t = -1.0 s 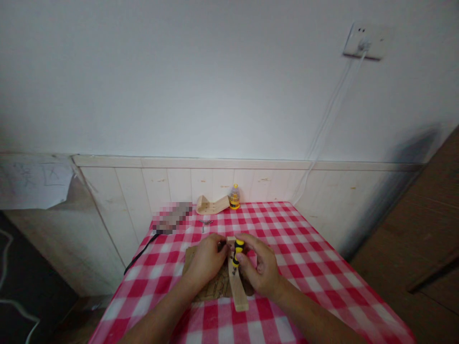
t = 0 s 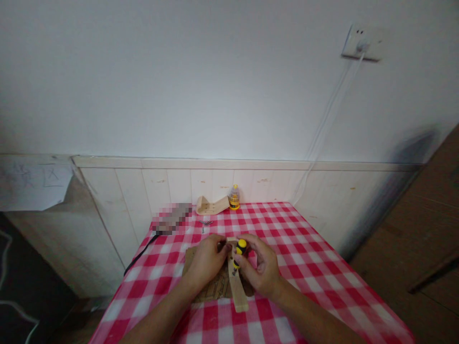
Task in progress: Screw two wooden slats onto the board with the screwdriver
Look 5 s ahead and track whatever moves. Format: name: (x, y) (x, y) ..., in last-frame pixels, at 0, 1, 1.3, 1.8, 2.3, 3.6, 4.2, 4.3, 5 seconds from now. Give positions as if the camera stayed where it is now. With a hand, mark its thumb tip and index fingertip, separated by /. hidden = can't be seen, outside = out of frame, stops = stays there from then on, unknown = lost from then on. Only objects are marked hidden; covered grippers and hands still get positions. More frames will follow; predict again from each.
yellow and black screwdriver: (240, 253) (241, 254) (242, 254) (239, 254) (241, 253) (239, 240) stops
right hand: (238, 254)/(237, 238) (234, 254)/(242, 243) (234, 253)/(243, 243) (243, 252)/(237, 236) (240, 251)/(241, 239) (241, 236)/(241, 221) (237, 238)/(238, 225) stops

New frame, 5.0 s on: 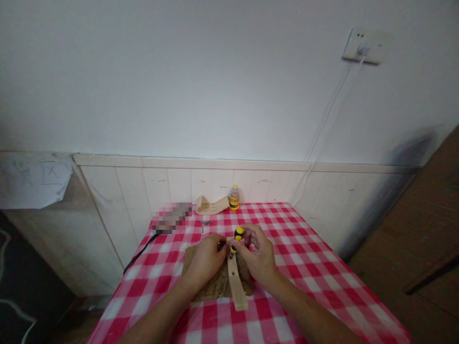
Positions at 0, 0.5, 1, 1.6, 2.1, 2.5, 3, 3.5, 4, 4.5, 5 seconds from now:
yellow and black screwdriver: (237, 240) (239, 240) (239, 250) stops
right hand: (234, 239)/(239, 228) (238, 237)/(243, 226) (237, 249)/(241, 236) (237, 251)/(238, 237) (238, 251)/(240, 237) (235, 250)/(243, 240) (234, 250)/(241, 237) (235, 252)/(241, 242) (232, 249)/(238, 238) (236, 251)/(237, 236) (241, 252)/(239, 235)

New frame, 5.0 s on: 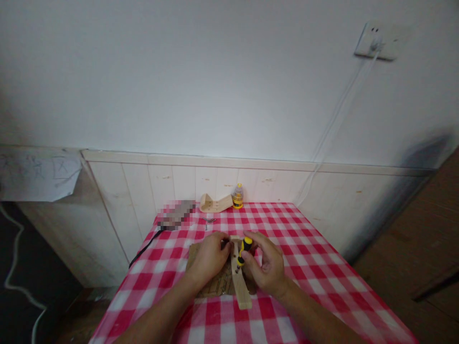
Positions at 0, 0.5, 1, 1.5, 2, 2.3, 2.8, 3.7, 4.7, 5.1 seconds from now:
yellow and black screwdriver: (245, 251) (244, 252) (245, 251) (260, 236) (255, 239) (254, 239) (294, 259) (256, 324) (287, 262) (302, 284)
brown board with wooden slat: (226, 275) (226, 275) (226, 275) (226, 275) (226, 275) (226, 275) (226, 275) (226, 275) (223, 278) (217, 279)
left hand: (230, 240)/(232, 241) (229, 241)/(230, 240) (230, 239)/(233, 241) (230, 240)/(235, 242) (230, 240)/(235, 244) (230, 239)/(234, 243) (228, 239)/(232, 242) (229, 239)/(231, 242) (228, 243)/(227, 248) (215, 240)/(214, 244)
right hand: (246, 251)/(244, 234) (244, 249)/(247, 237) (243, 247)/(248, 238) (258, 220)/(257, 215) (251, 223)/(250, 220) (249, 225)/(249, 221) (284, 259)/(279, 247) (241, 308)/(241, 294) (278, 249)/(277, 243) (295, 258)/(291, 254)

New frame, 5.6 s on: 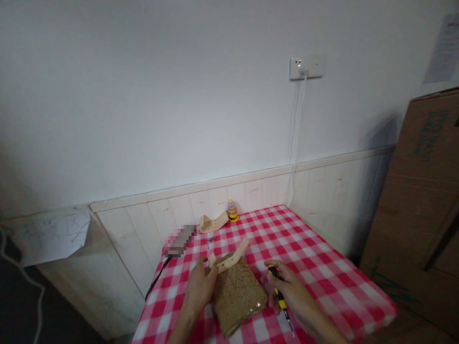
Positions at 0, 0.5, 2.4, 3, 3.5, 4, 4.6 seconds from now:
yellow and black screwdriver: (279, 291) (288, 301) (261, 240) (255, 238) (251, 244) (250, 241) (251, 240)
brown board with wooden slat: (236, 290) (238, 294) (242, 278) (225, 272) (226, 276) (230, 273) (233, 268)
left hand: (213, 262)/(210, 260) (212, 281)/(210, 259) (218, 287)/(221, 278) (214, 257)/(221, 248) (213, 261)/(218, 251) (217, 262)/(222, 252) (202, 226)/(199, 226)
right hand: (264, 270)/(264, 263) (273, 274)/(272, 268) (257, 241)/(254, 240) (259, 240)/(251, 238) (261, 251)/(248, 244) (261, 246)/(247, 240) (261, 238)/(253, 238)

